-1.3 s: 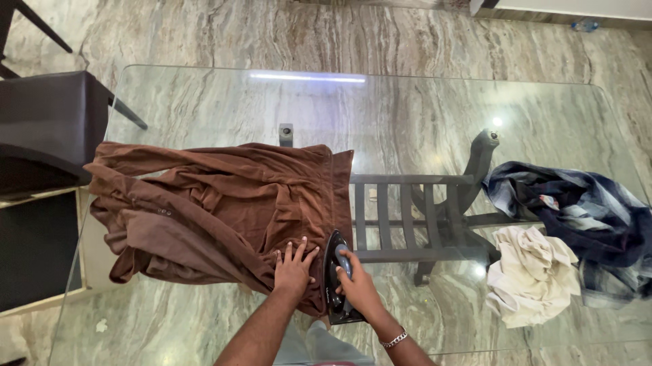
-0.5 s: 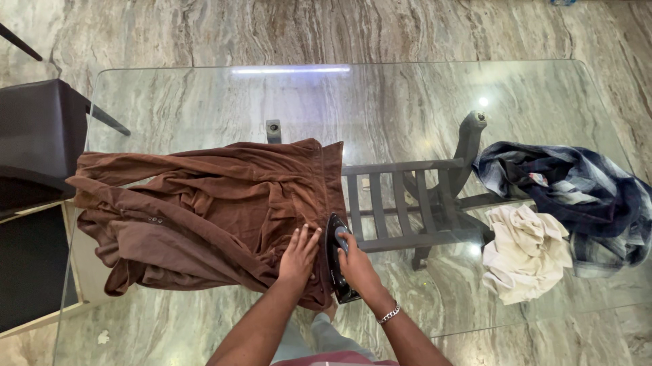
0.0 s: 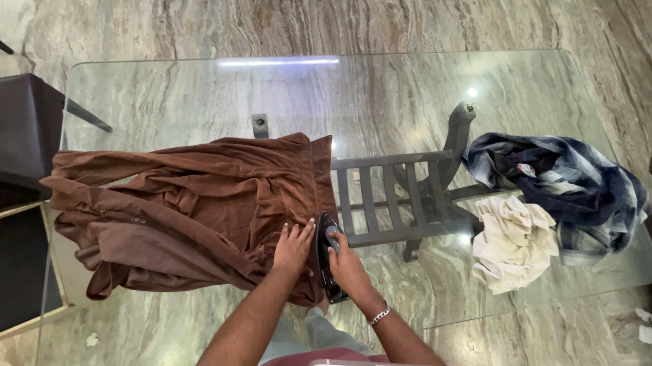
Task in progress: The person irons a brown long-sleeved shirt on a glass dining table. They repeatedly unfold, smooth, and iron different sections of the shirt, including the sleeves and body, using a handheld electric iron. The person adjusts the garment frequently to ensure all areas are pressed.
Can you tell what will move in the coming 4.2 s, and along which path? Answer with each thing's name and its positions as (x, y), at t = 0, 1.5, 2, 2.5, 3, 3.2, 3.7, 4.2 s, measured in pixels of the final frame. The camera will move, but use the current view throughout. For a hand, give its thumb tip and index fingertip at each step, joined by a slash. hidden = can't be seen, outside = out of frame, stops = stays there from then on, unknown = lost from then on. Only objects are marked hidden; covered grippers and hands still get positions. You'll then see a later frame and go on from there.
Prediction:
black electric iron: (331, 258) (332, 225) (334, 228) (328, 204) (330, 210) (329, 197) (323, 197) (319, 184)
right hand: (332, 248)/(334, 233) (332, 215)/(336, 202) (333, 219)/(336, 206) (329, 194)/(333, 181) (330, 200)/(334, 188) (329, 186)/(334, 174) (324, 187)/(328, 175) (318, 174)/(322, 162)

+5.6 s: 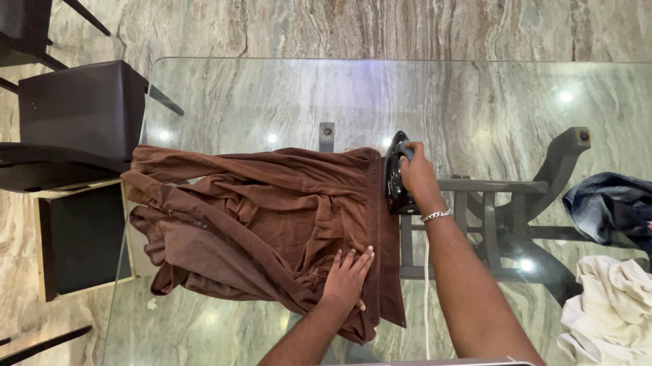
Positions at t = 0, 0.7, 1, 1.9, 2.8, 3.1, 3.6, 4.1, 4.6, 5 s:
black electric iron: (401, 174) (396, 291) (397, 290) (396, 292) (395, 295) (396, 318) (394, 303) (395, 300) (394, 258) (395, 262)
right hand: (403, 157)/(410, 145) (397, 282)/(403, 266) (396, 282)/(401, 266) (394, 283)/(400, 266) (394, 288)/(399, 270) (395, 312)/(398, 293) (393, 295)/(398, 277) (393, 291)/(397, 274) (395, 248)/(400, 233) (395, 247)/(398, 236)

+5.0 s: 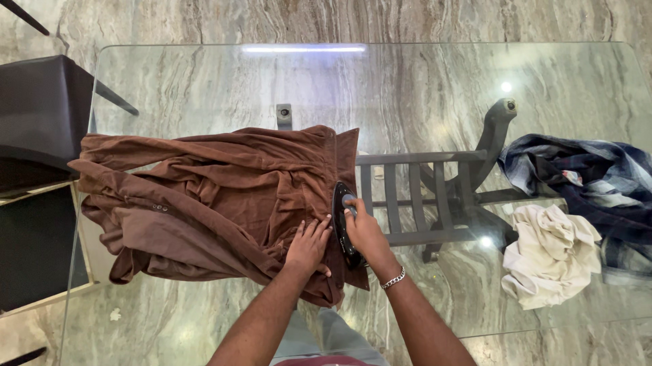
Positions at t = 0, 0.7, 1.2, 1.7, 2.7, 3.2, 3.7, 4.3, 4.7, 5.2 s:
black electric iron: (348, 225) (351, 186) (347, 186) (339, 186) (340, 175) (348, 161) (351, 186) (357, 231) (358, 223) (364, 262)
right hand: (347, 211)/(350, 201) (352, 171)/(356, 163) (346, 172)/(350, 165) (338, 172)/(342, 164) (339, 161)/(345, 153) (347, 143)/(352, 135) (351, 172)/(356, 163) (357, 218)/(362, 208) (357, 212)/(362, 201) (362, 253)/(366, 241)

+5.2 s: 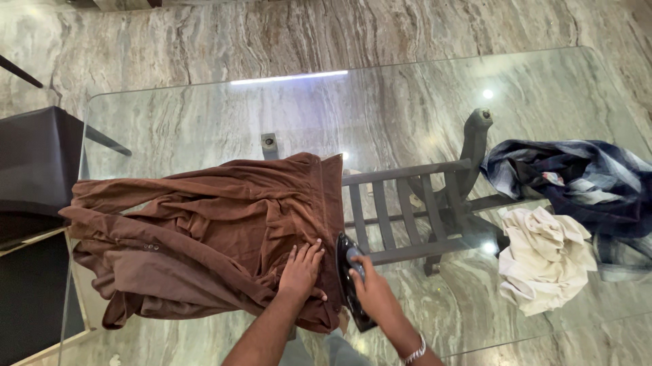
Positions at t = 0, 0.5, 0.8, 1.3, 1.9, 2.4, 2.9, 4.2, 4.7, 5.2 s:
black electric iron: (356, 281) (354, 284) (369, 280) (366, 312) (364, 284) (359, 276) (349, 248) (328, 164) (333, 195) (352, 241)
left hand: (322, 301)/(321, 248) (325, 299)/(322, 248) (324, 302)/(326, 248) (329, 283)/(345, 233) (337, 279)/(341, 228) (328, 240)/(336, 215) (320, 195)/(314, 173) (308, 194)/(318, 165) (306, 193)/(315, 166) (303, 192)/(313, 164)
right hand: (353, 271)/(357, 258) (350, 273)/(352, 260) (366, 267)/(369, 254) (361, 301)/(362, 288) (358, 275)/(359, 260) (352, 270)/(356, 258) (338, 254)/(346, 244) (326, 168)/(335, 158) (329, 206)/(339, 192) (339, 256)/(348, 239)

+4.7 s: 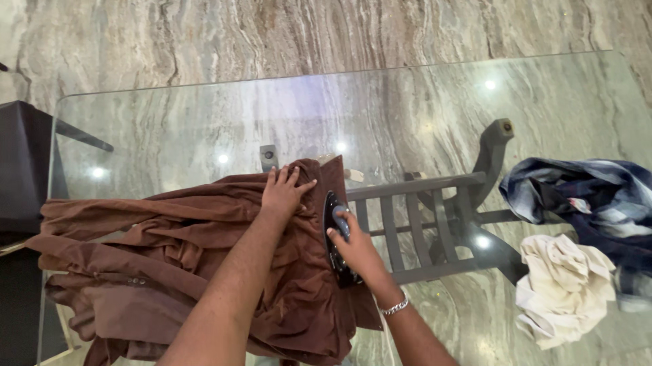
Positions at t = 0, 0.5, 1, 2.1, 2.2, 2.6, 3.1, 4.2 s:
black electric iron: (341, 238) (358, 295) (388, 339) (495, 295) (491, 296) (488, 303) (499, 321) (485, 306)
brown long-sleeved shirt: (209, 266) (209, 266) (209, 266) (209, 266) (209, 266) (216, 276) (221, 274) (197, 272)
left hand: (304, 210)/(314, 180) (300, 208)/(312, 177) (297, 206)/(309, 179) (288, 329)/(285, 310) (294, 341)/(292, 324) outside/(299, 342) (294, 356)/(295, 344) outside
right hand: (331, 231)/(341, 213) (342, 290)/(351, 268) (371, 330)/(375, 307) (482, 292)/(490, 289) (477, 292)/(485, 291) (471, 298)/(483, 298) (476, 307)/(490, 305) (313, 311)/(302, 320)

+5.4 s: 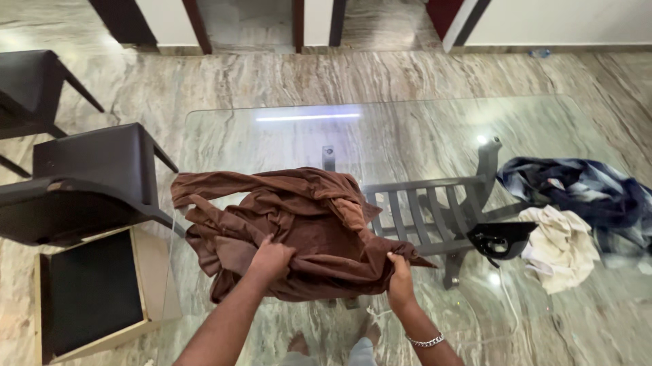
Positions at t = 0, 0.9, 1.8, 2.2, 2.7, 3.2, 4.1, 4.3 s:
brown long-sleeved shirt: (290, 236) (325, 259) (331, 252) (323, 253) (324, 253) (322, 256) (327, 257) (329, 256)
left hand: (283, 269)/(289, 258) (334, 263)/(333, 254) (330, 184)/(326, 183) (311, 180)/(304, 179) (309, 200)/(308, 188) (307, 189)/(308, 185) stops
right hand: (394, 254)/(387, 248) (442, 266)/(460, 269) (394, 287)/(400, 285) (400, 271)/(407, 270) (391, 278)/(402, 273) (399, 285)/(406, 277) (398, 287)/(408, 283) (407, 280)/(412, 278)

